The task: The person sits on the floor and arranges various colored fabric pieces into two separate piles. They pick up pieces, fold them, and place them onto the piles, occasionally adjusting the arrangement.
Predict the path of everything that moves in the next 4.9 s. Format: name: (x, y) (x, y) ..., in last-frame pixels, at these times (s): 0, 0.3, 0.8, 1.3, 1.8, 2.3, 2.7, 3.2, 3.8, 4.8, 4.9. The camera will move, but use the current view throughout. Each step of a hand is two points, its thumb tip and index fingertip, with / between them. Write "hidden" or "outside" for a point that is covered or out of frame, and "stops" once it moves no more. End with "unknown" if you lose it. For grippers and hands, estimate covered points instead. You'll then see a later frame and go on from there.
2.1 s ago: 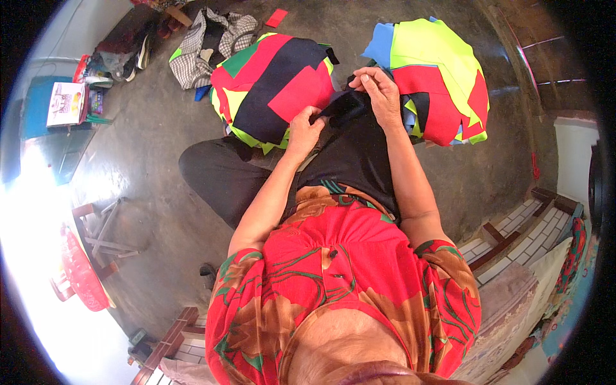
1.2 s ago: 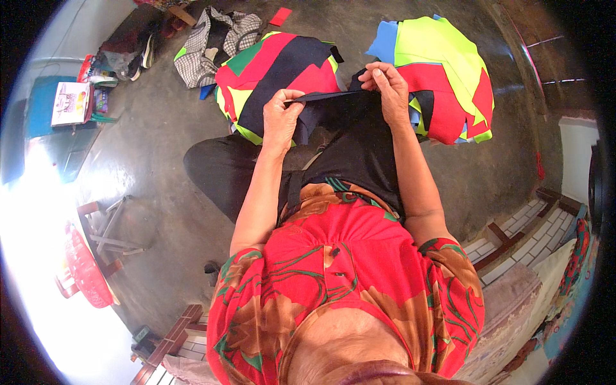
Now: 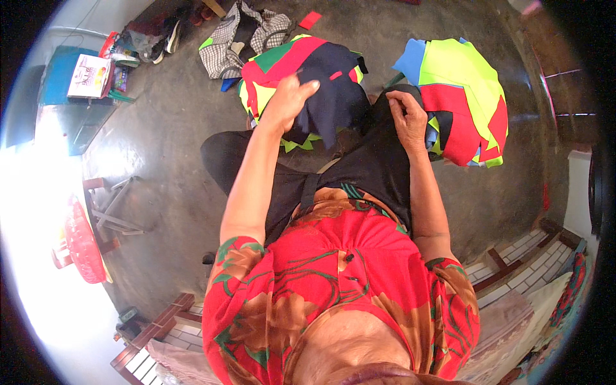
large navy fabric piece: (332, 101) (317, 38) (296, 78) (293, 77) (296, 66) (320, 28) (305, 89) (305, 89) (314, 89) (319, 87) (309, 84)
left hand: (313, 85)/(314, 83) (277, 6)/(286, 2) (248, 97)/(243, 92) (238, 92)/(232, 91) (244, 49)/(239, 44) outside (261, 108)/(259, 106) (261, 123)/(252, 123) (295, 48)/(290, 42) (323, 36)/(327, 27) (323, 37)/(328, 23)

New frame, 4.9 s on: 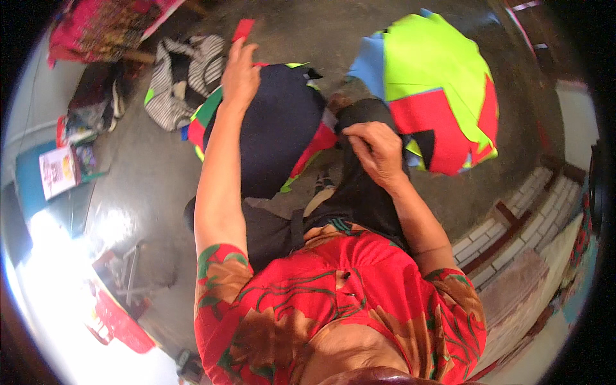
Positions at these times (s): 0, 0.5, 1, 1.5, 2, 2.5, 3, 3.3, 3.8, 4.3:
small lime fabric piece: (468, 117) (468, 117) (468, 117) (468, 117) (470, 98) (480, 102) (464, 130) (330, 161) (290, 190) (206, 140)
small red fabric piece: (488, 114) (488, 114) (488, 114) (488, 114) (490, 88) hidden hidden hidden hidden hidden
left hand: (258, 65)/(256, 47) (276, 129)/(261, 107) (267, 178)/(254, 162) (263, 180)/(256, 167) (262, 178)/(257, 168) (262, 179)/(257, 169) (274, 179)/(271, 169) (305, 181)/(315, 163) (285, 179)/(284, 167) (203, 137)/(199, 118)
right hand: (353, 138)/(351, 133) (353, 137)/(351, 135) (437, 126)/(440, 121) (466, 104)/(474, 92) (484, 98)/(488, 91) (504, 102)/(506, 93) (476, 105)/(475, 86) (353, 127)/(346, 120) (320, 157)/(314, 152) (315, 159)/(313, 156)

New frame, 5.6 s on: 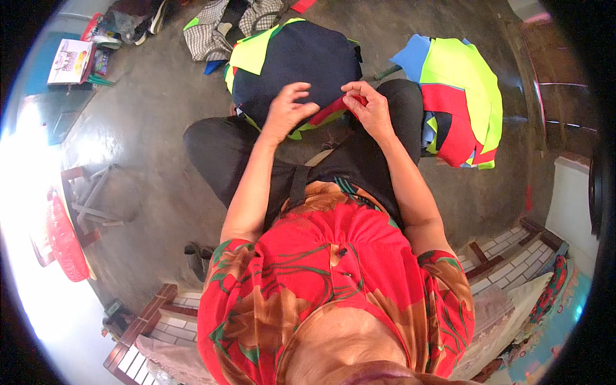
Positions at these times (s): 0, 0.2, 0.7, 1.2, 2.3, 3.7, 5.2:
small red fabric piece: (356, 100) (353, 112) (314, 106) (249, 77) (290, 33) stops
left hand: (308, 102)/(300, 82) (349, 127)/(347, 104) (300, 104)/(300, 99) (252, 78)/(240, 62) (298, 97)/(296, 82) outside (418, 339)/(415, 324)
right hand: (347, 99)/(346, 90) (345, 101)/(344, 91) (358, 88)/(353, 85) (353, 92)/(349, 90) (342, 98)/(339, 96) (339, 107)/(338, 103) (336, 110)/(334, 104)

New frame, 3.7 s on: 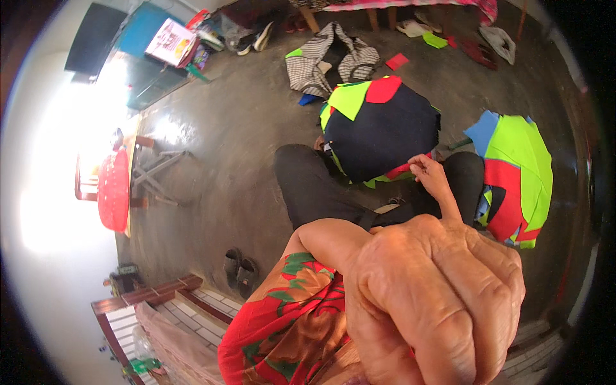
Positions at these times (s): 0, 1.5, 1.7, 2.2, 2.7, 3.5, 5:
pointed lime fabric piece: (510, 141) (510, 141) (510, 141) (510, 141) (510, 141) (514, 135) (389, 162)
left hand: outside (438, 345)/(437, 339) (470, 252)/(469, 244) (435, 233)/(452, 208) (434, 220)/(430, 182) (418, 210)/(406, 200) (375, 156)/(391, 156)
right hand: (412, 167)/(411, 163) (408, 169)/(408, 163) (433, 163)/(435, 154) (486, 179)/(490, 170) (484, 157)/(503, 136) (502, 149)/(504, 139) (392, 189)/(395, 169)

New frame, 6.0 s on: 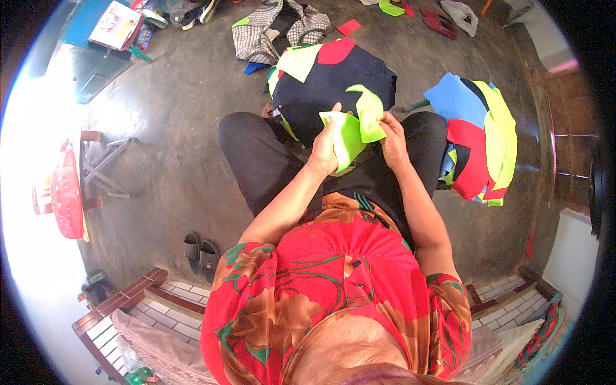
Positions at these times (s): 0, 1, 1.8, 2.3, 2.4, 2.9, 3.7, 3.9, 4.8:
lime fabric scrap: (344, 138) (290, 79) (291, 71) stops
pointed lime fabric piece: (369, 113) (368, 119) (363, 127) (367, 119) (353, 119) (332, 106) (323, 111) (330, 109) (334, 107)
left hand: (328, 116)/(339, 105) (272, 85)/(266, 86) (345, 127)/(348, 118) (340, 123)/(336, 115) (345, 127)/(347, 123) (322, 110)/(321, 96) (300, 119)/(285, 110) (303, 118)/(286, 101) (318, 128)/(312, 105)
right hand: (377, 121)/(373, 120) (392, 117)/(386, 110) (390, 111)/(373, 108) (362, 132)/(356, 117) (355, 142)/(347, 127) (371, 117)/(355, 122) (364, 121)/(356, 121) (359, 123)/(354, 120) (477, 123)/(497, 117)

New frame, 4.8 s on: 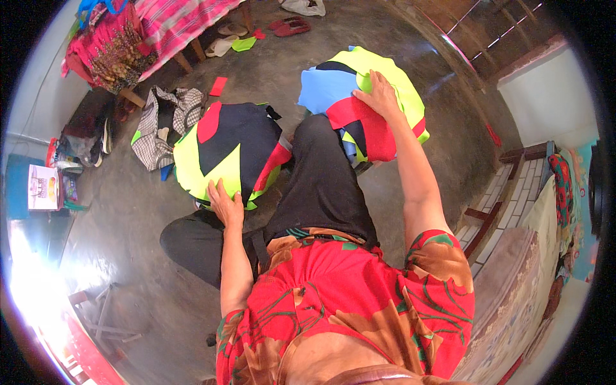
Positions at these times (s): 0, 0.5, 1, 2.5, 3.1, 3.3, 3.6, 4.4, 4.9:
large lime fabric piece: (387, 73) (378, 68) (375, 66) (284, 141) (273, 150) (267, 162) (220, 155) (246, 120) (241, 119)
narrow lime fabric piece: hidden hidden hidden (309, 176) (304, 178) (303, 180) (293, 166) stops
left hand: (237, 194)/(219, 180) (237, 195)/(220, 181) (237, 193)/(220, 180) (244, 186)/(228, 176) (268, 159)/(271, 154) (254, 164)/(252, 159) (199, 142)/(201, 136) (249, 138)/(250, 135) (235, 122)/(235, 121)
right hand: (357, 90)/(372, 70) (366, 83)/(369, 81) (384, 71)/(384, 73) (301, 112)/(292, 113) (284, 128)/(279, 129) (283, 127)/(279, 129) (280, 126)/(277, 130) stops

